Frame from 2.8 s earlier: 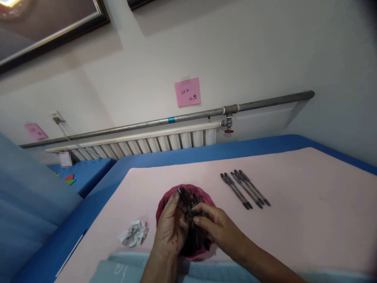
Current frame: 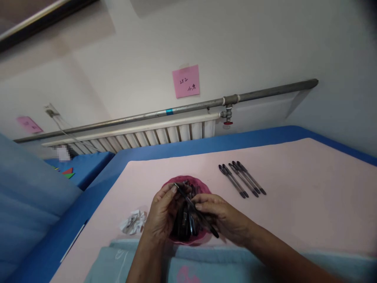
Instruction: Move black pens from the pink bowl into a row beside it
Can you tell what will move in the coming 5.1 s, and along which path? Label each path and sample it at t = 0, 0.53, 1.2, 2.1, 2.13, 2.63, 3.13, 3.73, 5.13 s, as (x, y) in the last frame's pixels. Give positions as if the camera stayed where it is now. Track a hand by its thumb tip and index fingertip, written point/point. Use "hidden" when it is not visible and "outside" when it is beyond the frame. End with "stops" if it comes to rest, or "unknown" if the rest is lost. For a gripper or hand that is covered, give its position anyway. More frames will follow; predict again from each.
black pen: (196, 211) (197, 209) (218, 180) (210, 204) (209, 206) (190, 202) (220, 177) (227, 180) (231, 185)
left hand: (178, 187)/(180, 185) (178, 186)/(177, 185) (178, 197)/(179, 200) (166, 186)/(165, 188) (164, 185)/(163, 186) (175, 187)/(173, 189) (178, 187)/(178, 188) (181, 195)/(184, 197) (177, 205)/(174, 212)
right hand: (196, 206)/(191, 207) (195, 204)/(192, 206) (217, 175)/(217, 177) (202, 197)/(198, 196) (201, 199)/(196, 198) (198, 206)/(193, 207) (221, 179)/(220, 180) (228, 181)/(228, 184) (203, 192)/(199, 190)

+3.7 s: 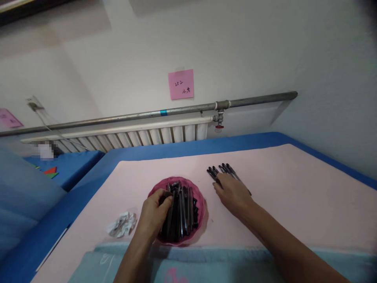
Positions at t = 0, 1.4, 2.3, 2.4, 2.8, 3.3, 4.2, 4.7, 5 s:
black pen: hidden (190, 197) (180, 210) (180, 210) (180, 210) (180, 207) (182, 196) (166, 189) (166, 190)
left hand: (172, 196)/(174, 198) (167, 206)/(164, 212) (164, 188)/(161, 187) (164, 188)/(160, 186) (163, 188)/(159, 187) (164, 186)/(165, 186) (175, 192)/(177, 189) (161, 182)/(163, 180) (163, 183)/(163, 181)
right hand: (218, 182)/(217, 185) (193, 193)/(190, 191) (183, 216)/(180, 218) (183, 217)/(180, 218) (184, 215)/(181, 217) (185, 212)/(180, 214) (189, 199)/(189, 199) (199, 208)/(193, 203) (201, 212)/(195, 210)

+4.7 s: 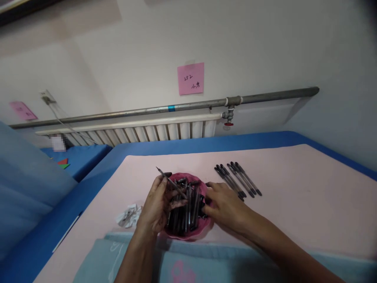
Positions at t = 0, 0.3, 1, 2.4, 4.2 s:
black pen: (174, 185) (174, 185) (177, 186) (180, 187) (209, 188)
left hand: (170, 177)/(171, 175) (171, 179)/(171, 176) (173, 179)/(170, 176) (175, 180)/(173, 178) (171, 197)/(169, 198)
right hand: (206, 205)/(200, 200) (208, 210)/(203, 207) (196, 204)/(191, 199) (195, 202)/(190, 197) (206, 184)/(204, 189)

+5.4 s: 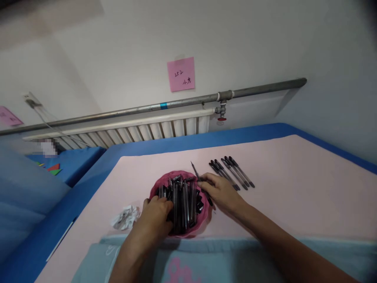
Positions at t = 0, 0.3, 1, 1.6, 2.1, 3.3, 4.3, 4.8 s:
black pen: (203, 186) (196, 189) (184, 202) (187, 205) (190, 206) (203, 180) (187, 199) (186, 199)
left hand: (166, 221)/(172, 218) (167, 192)/(165, 190) (159, 182)/(156, 180) (169, 187)/(167, 182) (178, 192)/(176, 189) (200, 206)/(200, 206) (167, 181)/(166, 178) (171, 183)/(169, 181)
right hand: (199, 182)/(198, 185) (195, 190)/(189, 189) (188, 207)/(182, 211) (187, 207)/(183, 210) (187, 206)/(186, 209) (200, 178)/(197, 180) (190, 205)/(186, 208) (189, 204)/(185, 207)

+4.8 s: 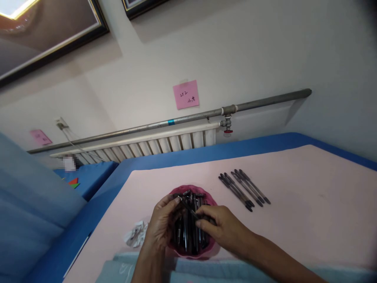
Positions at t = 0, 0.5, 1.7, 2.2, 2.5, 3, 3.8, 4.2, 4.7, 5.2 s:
black pen: (197, 216) (198, 217) (199, 218) (200, 222) (202, 224) (208, 223) (192, 219) (193, 219) (215, 187) (231, 188)
left hand: (181, 199)/(179, 197) (183, 200)/(183, 198) (182, 195)/(186, 195) (184, 200)/(183, 201) (184, 201)/(185, 198) (179, 222)/(177, 223) (165, 196)/(164, 196) (171, 197)/(169, 198) (179, 198)/(179, 197) (181, 204)/(182, 205)
right hand: (199, 222)/(196, 224) (199, 219)/(196, 223) (199, 218)/(195, 223) (198, 221)/(196, 226) (198, 221)/(197, 226) (200, 214)/(198, 218) (198, 225)/(194, 229) (198, 225)/(194, 228) (216, 192)/(216, 193) (235, 185)/(236, 190)

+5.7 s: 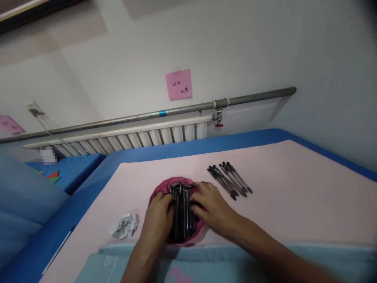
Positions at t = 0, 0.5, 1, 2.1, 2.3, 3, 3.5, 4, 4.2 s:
translucent black pen barrel: hidden hidden hidden (193, 191) (185, 199) (181, 208) stops
left hand: (172, 205)/(178, 204) (183, 215)/(179, 212) (184, 213)/(180, 206) unknown
right hand: (194, 205)/(190, 203) (195, 203)/(194, 201) (191, 209)/(195, 204) (196, 195)/(193, 196) (190, 203)/(186, 204) (187, 213)/(182, 216) stops

